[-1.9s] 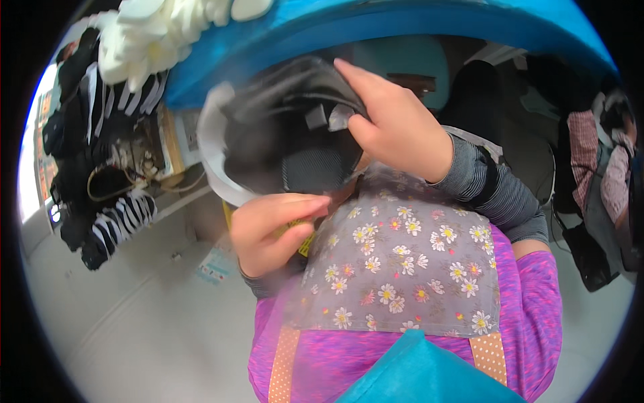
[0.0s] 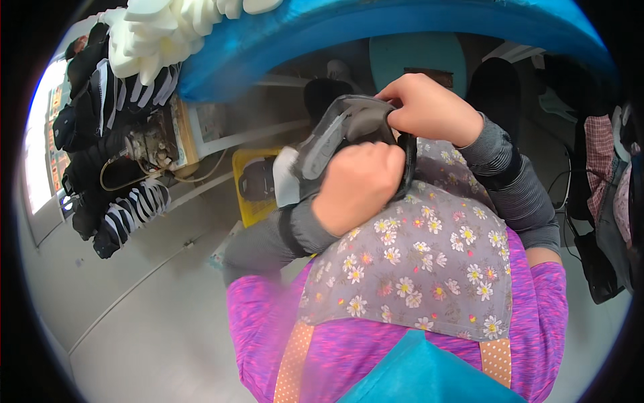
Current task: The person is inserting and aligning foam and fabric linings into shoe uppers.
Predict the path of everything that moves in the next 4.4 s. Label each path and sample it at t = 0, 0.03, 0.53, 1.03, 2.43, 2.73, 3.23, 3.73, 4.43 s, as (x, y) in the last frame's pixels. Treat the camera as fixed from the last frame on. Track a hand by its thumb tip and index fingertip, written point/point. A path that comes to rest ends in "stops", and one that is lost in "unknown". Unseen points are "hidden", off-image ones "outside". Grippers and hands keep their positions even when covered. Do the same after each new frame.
black shoe upper with white edging: (340, 141) (341, 142) (374, 154) (382, 158) (389, 158) (389, 156) (382, 155) stops
left hand: (380, 162)/(385, 159) (384, 163)/(389, 160) (377, 136)/(367, 132) (381, 132)/(376, 134) (390, 140)/(388, 137) (385, 134)/(382, 129) (381, 127)/(373, 129) (376, 139)/(375, 134) (372, 132)/(365, 131)
right hand: (400, 116)/(388, 109) (399, 116)/(385, 105) (417, 122)/(411, 114) (413, 131)/(416, 125) (412, 139)/(412, 127) (414, 131)/(417, 126) (406, 128)/(413, 128) (407, 119)/(402, 111) (399, 122)/(402, 115)

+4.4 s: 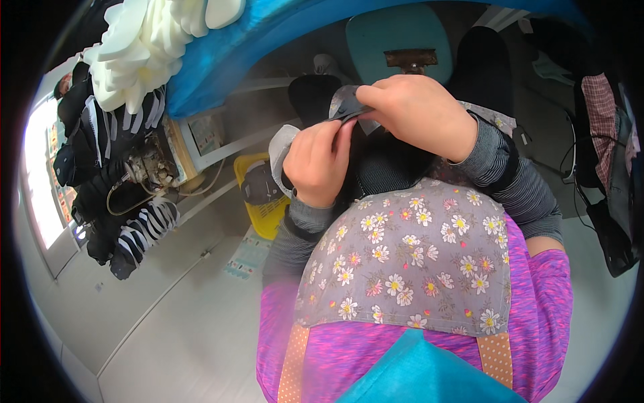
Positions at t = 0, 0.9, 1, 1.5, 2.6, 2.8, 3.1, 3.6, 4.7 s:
black shoe upper with white edging: (358, 146) (358, 141) (358, 141) (351, 137) (347, 132) (349, 131) (350, 130) (351, 124) (226, 107)
left hand: (347, 124)/(338, 124) (340, 115)/(332, 113) (340, 112)/(335, 105) (305, 118)/(291, 124) (309, 120)/(290, 130) (307, 120)/(294, 118) (306, 119)/(295, 119) (308, 127)/(293, 128) (258, 76)/(284, 46)
right hand: (373, 110)/(375, 102) (383, 107)/(375, 99) (368, 110)/(373, 101) (363, 94)/(380, 82) (352, 100)/(369, 88) (356, 96)/(371, 84) (337, 101)/(355, 85) (366, 90)/(373, 76) (297, 77)/(310, 35)

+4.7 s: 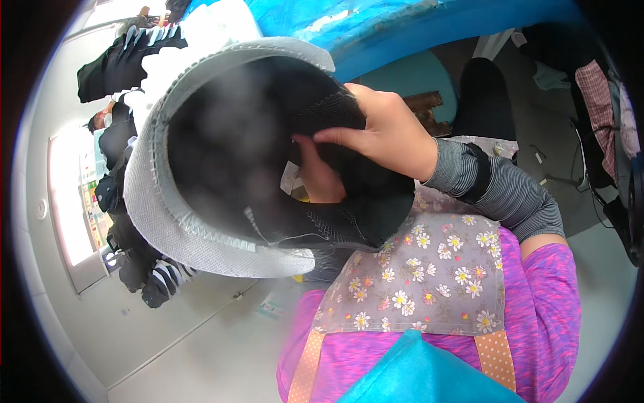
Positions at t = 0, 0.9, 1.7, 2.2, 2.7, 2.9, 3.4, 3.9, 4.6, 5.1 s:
black shoe upper with white edging: (267, 161) (265, 200) (322, 239) (381, 180) (458, 127) (458, 145) (424, 112) (439, 125) (434, 161) (445, 163)
left hand: (290, 136)/(308, 108) (282, 129)/(317, 106) (257, 143)/(273, 113) (312, 99)/(294, 85) (417, 154)/(410, 123) (412, 152)/(400, 139) (426, 181)/(401, 166) (385, 126)/(385, 135) (384, 149)/(362, 139) (404, 180)/(383, 170)
right hand: (320, 139)/(327, 103) (348, 153)/(372, 134) (347, 161)/(359, 114) (349, 109)/(339, 79) (426, 58)/(394, 45) (424, 59)/(391, 52) (374, 91)/(370, 102) (396, 67)/(391, 78) (384, 138)/(350, 68) (386, 65)/(388, 62)

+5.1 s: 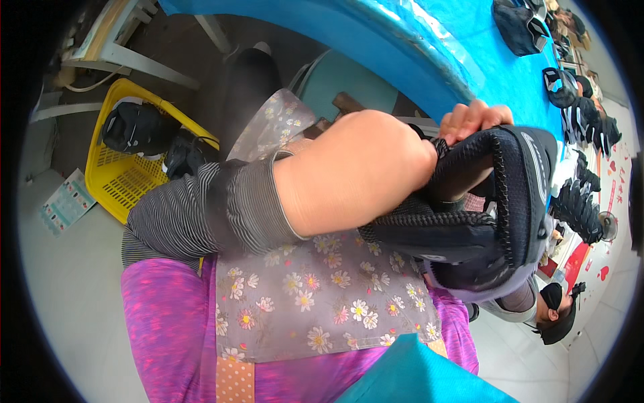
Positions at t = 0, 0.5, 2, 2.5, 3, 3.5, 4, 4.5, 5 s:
black shoe upper with white edging: (473, 212) (454, 203) (456, 199) (449, 204) (443, 204) (446, 211) (374, 160) (351, 167) (333, 190)
left hand: (400, 186)/(395, 164) (390, 155)/(397, 131) (399, 159)/(386, 145) (418, 201)/(405, 176) (397, 209)/(382, 190) (410, 205)/(406, 188) (331, 96)/(335, 92) (297, 107)/(334, 83) (299, 146)/(305, 135)
right hand: (500, 138)/(486, 127) (479, 142)/(477, 106) (441, 110)/(452, 89) (440, 145)/(427, 134) (420, 136)/(403, 121) (416, 160)/(402, 146) (423, 120)/(425, 114) (364, 113)/(374, 102) (371, 151)/(376, 160)

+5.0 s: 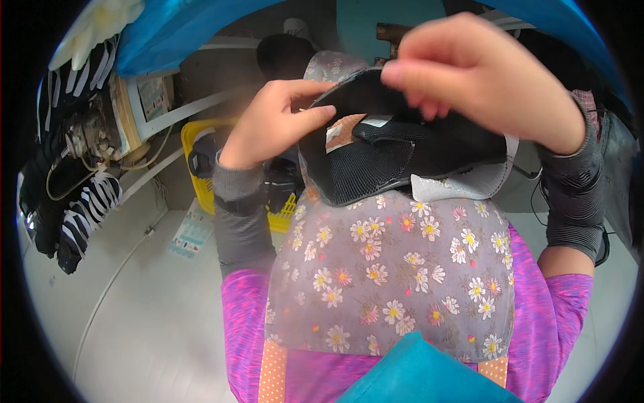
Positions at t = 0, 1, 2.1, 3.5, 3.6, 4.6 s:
left hand: (330, 114)/(339, 95) (324, 99)/(339, 91) (351, 86)/(348, 84) (363, 85)/(353, 79) (361, 93)/(362, 83) (347, 80)/(353, 66)
right hand: (396, 86)/(416, 90) (392, 95)/(387, 85) (383, 95)/(385, 83) (383, 101)/(388, 88) (376, 96)/(382, 85) (356, 125)/(360, 104)

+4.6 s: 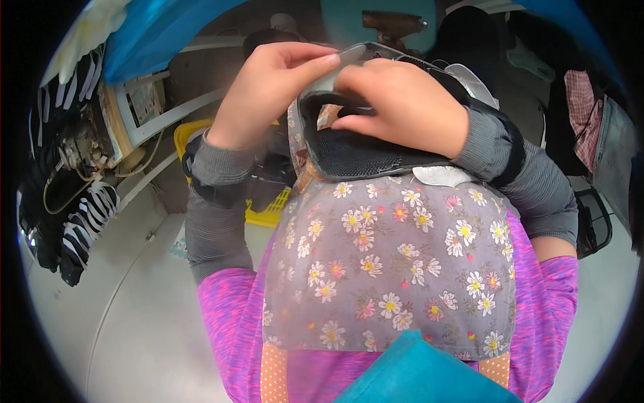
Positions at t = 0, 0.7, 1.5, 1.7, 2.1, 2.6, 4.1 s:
black shoe upper with white edging: (382, 121) (384, 113) (401, 117) (403, 120) (394, 107) (398, 107) (399, 107)
left hand: (332, 68)/(338, 54) (324, 79)/(335, 58) (332, 136)/(355, 47) (335, 137)/(357, 49) (331, 112)/(329, 54) (337, 97)/(336, 53) (340, 73)/(350, 49)
right hand: (344, 112)/(347, 91) (385, 133)/(379, 121) (383, 152)/(386, 143) (388, 152)/(389, 143) (367, 88)/(373, 78) (358, 83)/(368, 76) (381, 75)/(402, 62)

